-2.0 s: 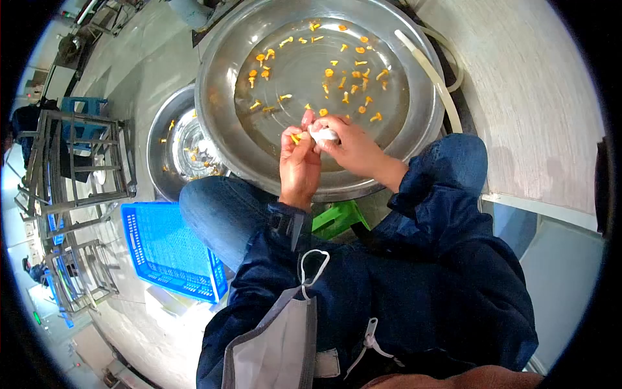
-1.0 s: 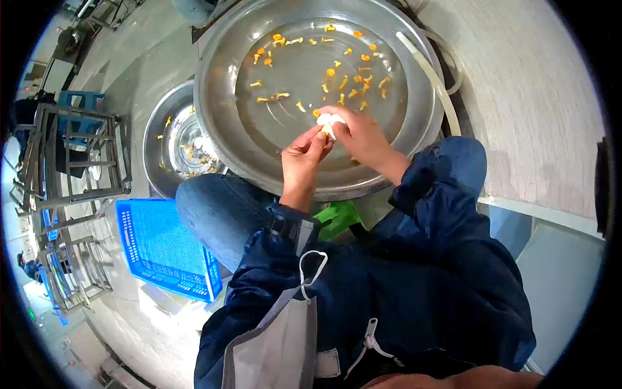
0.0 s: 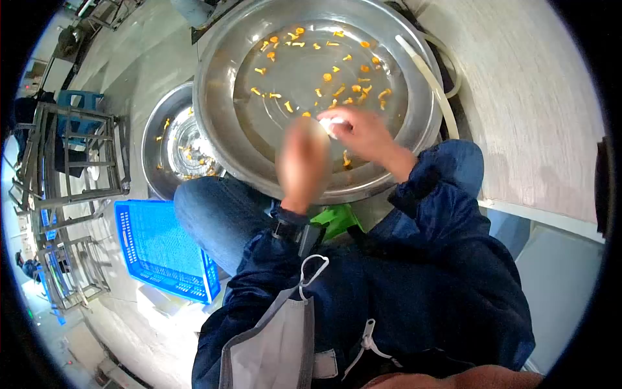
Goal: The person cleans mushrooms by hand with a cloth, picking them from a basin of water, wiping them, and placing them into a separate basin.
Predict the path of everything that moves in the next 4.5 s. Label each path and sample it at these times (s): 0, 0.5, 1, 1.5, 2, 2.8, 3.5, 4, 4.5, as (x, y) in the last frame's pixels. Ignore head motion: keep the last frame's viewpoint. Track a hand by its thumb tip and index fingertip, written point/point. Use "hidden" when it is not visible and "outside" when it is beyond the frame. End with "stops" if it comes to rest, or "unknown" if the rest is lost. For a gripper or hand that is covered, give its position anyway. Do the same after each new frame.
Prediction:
white cloth: (331, 124) (334, 121) (332, 126) (333, 124) (328, 120) (302, 134) (322, 129) (316, 136) (324, 146)
yellow mushroom: (322, 138) (321, 138) (322, 138) (315, 133) (316, 133) (311, 135) (306, 137) (299, 138) (305, 142)
left hand: (320, 141)/(311, 128) (321, 146)/(301, 120) (318, 146)/(301, 120) (304, 132)/(315, 126) (307, 138)/(319, 134) (291, 133)/(298, 130) (291, 132)/(300, 127) (306, 135)/(315, 129) (297, 134)/(310, 133)
right hand: (335, 126)/(323, 118) (338, 123)/(332, 114) (337, 128)/(334, 118) (337, 125)/(332, 114) (336, 118)/(328, 112) (302, 138)/(304, 129) (320, 130)/(324, 119) (316, 135)/(320, 123) (324, 148)/(324, 137)

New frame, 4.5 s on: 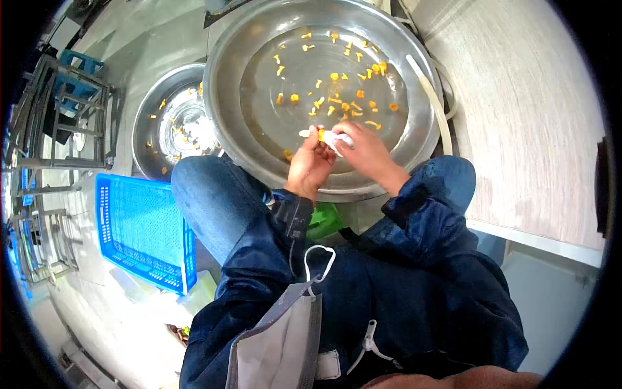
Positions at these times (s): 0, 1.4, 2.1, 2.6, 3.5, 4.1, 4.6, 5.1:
white cloth: (335, 140) (362, 118) (398, 100) (375, 122) (348, 130) (345, 123) (354, 116) (344, 125)
left hand: (309, 126)/(321, 127) (169, 131)/(170, 134) (318, 148)/(313, 147) (346, 134)/(335, 119) (334, 139)/(330, 111) (334, 133)/(322, 105) (339, 129)/(328, 104) (333, 127)/(331, 114)
right hand: (336, 142)/(337, 131) (365, 121)/(362, 112) (399, 106)/(399, 96) (375, 129)/(373, 120) (351, 133)/(347, 126) (351, 129)/(344, 120) (353, 120)/(350, 110) (347, 130)/(341, 120)

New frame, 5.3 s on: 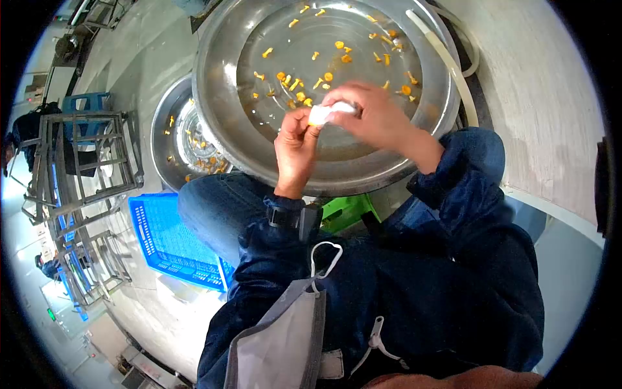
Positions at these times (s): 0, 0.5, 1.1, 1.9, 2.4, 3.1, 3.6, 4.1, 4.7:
white cloth: (328, 113) (336, 96) (390, 63) (355, 102) (341, 127) (343, 117) (326, 130) (333, 114) (334, 129)
yellow mushroom: (314, 124) (316, 119) hidden hidden hidden hidden hidden (304, 145) hidden
yellow mushroom: hidden hidden hidden hidden (324, 135) (321, 135) (318, 131) (315, 127) (305, 119)
left hand: (317, 123)/(311, 112) (321, 120)/(306, 98) (328, 139)/(327, 135) (345, 117)/(350, 111) (332, 140)/(338, 136) (315, 137)/(323, 128) (322, 131)/(328, 128) (328, 135)/(323, 132) (314, 132)/(319, 118)
right hand: (331, 118)/(326, 106) (334, 103)/(332, 92) (391, 69)/(392, 56) (358, 105)/(353, 94) (347, 132)/(339, 118) (343, 119)/(341, 105) (332, 128)/(329, 116) (340, 116)/(336, 103) (342, 133)/(335, 124)

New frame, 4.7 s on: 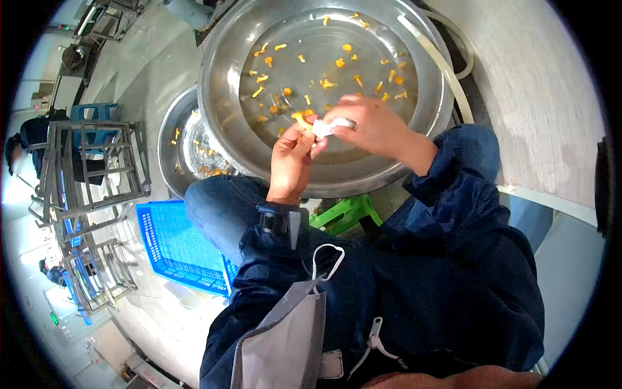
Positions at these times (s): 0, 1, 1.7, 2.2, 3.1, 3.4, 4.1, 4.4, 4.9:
white cloth: (329, 126) (330, 124) (336, 106) (329, 116) (375, 61) (369, 68) (336, 127) (333, 126) (330, 117)
yellow mushroom: (302, 120) (311, 125) (321, 127) (324, 126) hidden hidden hidden hidden hidden
yellow mushroom: hidden hidden hidden hidden (333, 127) (345, 109) (319, 122) (316, 123) (310, 124)
left hand: (311, 131)/(315, 118) (295, 123)/(310, 119) (311, 127)/(314, 123) (323, 130)/(317, 117) (337, 130)/(332, 125) (346, 114)/(346, 118) (329, 137)/(328, 119) (326, 137)/(323, 120) (319, 127)/(314, 114)
right hand: (337, 130)/(330, 122) (327, 130)/(317, 117) (335, 106)/(333, 100) (329, 115)/(329, 110) (373, 58)/(374, 49) (366, 67)/(365, 61) (334, 126)/(331, 119) (334, 125)/(332, 119) (332, 115)/(331, 112)

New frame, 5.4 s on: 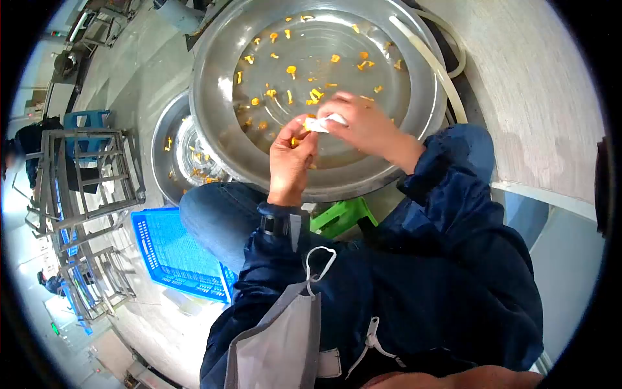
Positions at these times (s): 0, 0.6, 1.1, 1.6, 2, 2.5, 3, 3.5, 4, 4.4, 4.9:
white cloth: (324, 124) (319, 120) (336, 142) (311, 128) (334, 126) (325, 140) (312, 130) (334, 106) (343, 89) (361, 94) (339, 111)
yellow mushroom: hidden hidden (303, 163) (317, 174) (328, 182) (324, 177) (318, 172) hidden hidden hidden hidden
yellow mushroom: (306, 126) (295, 128) (286, 129) (302, 141) (327, 144) (317, 151) (311, 144) hidden hidden hidden hidden
yellow mushroom: hidden hidden hidden hidden hidden hidden hidden hidden hidden (302, 133) (324, 128)
left hand: (315, 134)/(307, 117) (313, 132)/(307, 114) (277, 126)/(290, 112) (310, 133)/(314, 125) (326, 148)/(338, 141) (311, 142)/(321, 141) (305, 136)/(317, 136) (170, 142)/(172, 138) (224, 91)/(226, 89) (302, 135)/(300, 133) (324, 133)/(336, 141)
right hand: (326, 122)/(325, 117) (322, 122)/(321, 114) (338, 138)/(337, 137) (310, 136)/(312, 125) (336, 131)/(337, 117) (327, 140)/(326, 129) (316, 128)/(316, 117) (333, 113)/(332, 102) (345, 96)/(341, 83) (361, 101)/(359, 89) (346, 115)/(343, 105)

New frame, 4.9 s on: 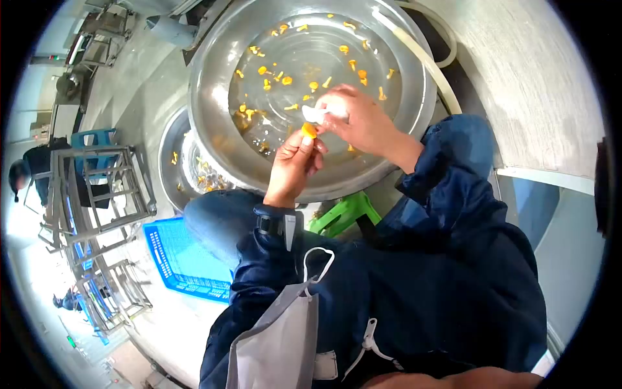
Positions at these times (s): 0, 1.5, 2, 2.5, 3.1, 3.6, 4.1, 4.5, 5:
white cloth: (319, 113) (315, 121) (308, 134) (301, 127) (311, 105) (336, 83) (309, 136) (312, 122) (314, 122)
yellow mushroom: (309, 130) (292, 136) (294, 129) (295, 130) (296, 130) hidden hidden hidden hidden
yellow mushroom: hidden hidden hidden hidden hidden hidden (289, 140) (299, 138) (301, 137)
left hand: (308, 135)/(321, 141) (288, 145)/(309, 140) (288, 131)/(301, 123) (301, 138)/(307, 133) (298, 132)/(300, 122) (327, 140)/(326, 142) (295, 133)/(302, 125) (292, 144)/(301, 133) (294, 140)/(302, 130)
right hand: (325, 115)/(323, 106) (315, 126)/(312, 119) (310, 142)/(305, 127) (307, 126)/(302, 122) (315, 106)/(310, 101) (337, 86)/(334, 81) (316, 136)/(311, 133) (320, 121)/(315, 116) (317, 126)/(313, 119)

